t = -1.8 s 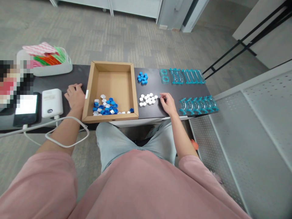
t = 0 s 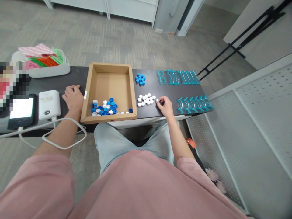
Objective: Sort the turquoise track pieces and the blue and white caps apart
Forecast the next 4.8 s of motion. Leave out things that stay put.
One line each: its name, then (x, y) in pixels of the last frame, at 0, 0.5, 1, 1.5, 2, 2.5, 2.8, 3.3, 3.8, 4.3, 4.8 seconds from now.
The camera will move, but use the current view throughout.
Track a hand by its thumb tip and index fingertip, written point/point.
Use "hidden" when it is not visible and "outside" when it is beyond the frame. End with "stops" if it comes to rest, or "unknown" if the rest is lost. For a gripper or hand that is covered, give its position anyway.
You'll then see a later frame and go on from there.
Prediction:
white hexagonal cap: (108, 106) (108, 106) (108, 106) (107, 104) (148, 92) (158, 98) (154, 99) hidden hidden hidden hidden
blue hexagonal cap: hidden hidden hidden hidden (117, 105) (117, 105) (117, 105) (117, 105) (117, 105) (113, 101) (141, 82)
left hand: (78, 90)/(79, 87) (79, 90)/(79, 87) (85, 91)/(81, 86) (89, 92)/(82, 85) (81, 90)/(81, 87) (79, 90)/(80, 87) (79, 90)/(80, 87) (79, 90)/(80, 87) (83, 91)/(80, 87) stops
right hand: (157, 103)/(158, 102) (158, 104)/(158, 98) (120, 104)/(117, 103) (110, 106)/(105, 104) (146, 97)/(148, 92) (159, 102)/(159, 97) (155, 107)/(153, 98) (141, 108)/(144, 91) (137, 99)/(136, 92) (114, 104)/(113, 104) (139, 83)/(138, 81)

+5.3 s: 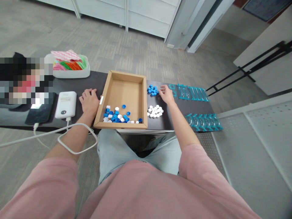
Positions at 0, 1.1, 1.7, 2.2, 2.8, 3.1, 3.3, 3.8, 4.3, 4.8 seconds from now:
blue hexagonal cap: (124, 106) (150, 87) (157, 93) hidden hidden hidden hidden hidden hidden hidden
blue hexagonal cap: (128, 113) (128, 113) (128, 113) (128, 113) (142, 99) (162, 96) (161, 96) (156, 94) stops
right hand: (158, 91)/(159, 88) (146, 92)/(145, 93) (159, 96)/(162, 94) (140, 104)/(140, 102) (142, 102)/(140, 98) (159, 96)/(163, 95) (156, 98)/(161, 93) (155, 93)/(159, 89) (126, 116)/(124, 114) (124, 120)/(125, 119)

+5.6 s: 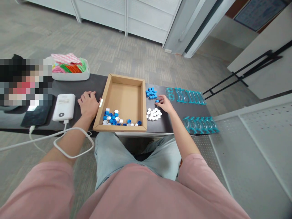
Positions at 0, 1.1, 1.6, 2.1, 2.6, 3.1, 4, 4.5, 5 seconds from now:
blue hexagonal cap: (129, 121) (129, 121) (129, 119) (129, 116) (163, 98) (159, 100) (157, 98) stops
right hand: (154, 103)/(157, 97) (154, 89)/(155, 87) (126, 121)/(125, 119) (131, 119)/(127, 118) (160, 101)/(163, 98) (159, 103)/(161, 97) (153, 127)/(151, 108) unknown

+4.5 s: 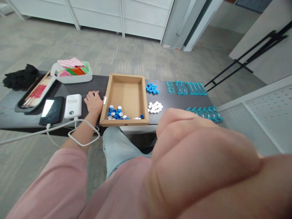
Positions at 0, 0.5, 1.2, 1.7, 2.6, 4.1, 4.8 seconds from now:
white hexagonal cap: (121, 114) (121, 114) (122, 109) (170, 105) (163, 110) stops
white hexagonal cap: (125, 117) (125, 117) (125, 117) (125, 117) (125, 117) (170, 105) (164, 106)

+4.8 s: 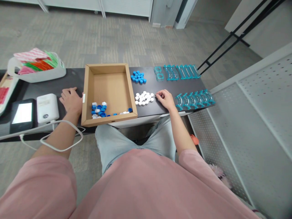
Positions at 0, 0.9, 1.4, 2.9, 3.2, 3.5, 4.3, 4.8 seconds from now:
white hexagonal cap: (104, 104) (107, 104) (116, 95) (150, 97) hidden hidden hidden hidden
blue hexagonal cap: hidden hidden (105, 107) (105, 107) (105, 107) (105, 107) (101, 98) (132, 83)
right hand: (156, 95)/(155, 96) (107, 106)/(102, 106) (115, 97)/(114, 95) (149, 98)/(148, 97) (129, 106)/(126, 102) (107, 106)/(105, 102) (98, 103)/(97, 101) (129, 86)/(128, 82)

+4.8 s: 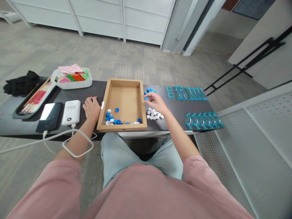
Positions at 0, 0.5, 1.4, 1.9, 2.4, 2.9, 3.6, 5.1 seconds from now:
blue hexagonal cap: (146, 99) (159, 99) (158, 98) (157, 96) hidden hidden hidden hidden
blue hexagonal cap: (117, 110) (117, 110) (117, 110) (117, 110) (117, 110) (138, 92) (157, 92) (157, 95)
right hand: (144, 101)/(144, 98) (158, 101)/(160, 99) (156, 100)/(157, 95) (159, 98)/(161, 94) (124, 109)/(123, 105) (139, 95)/(136, 91) (157, 93)/(158, 92) (135, 123)/(134, 119)

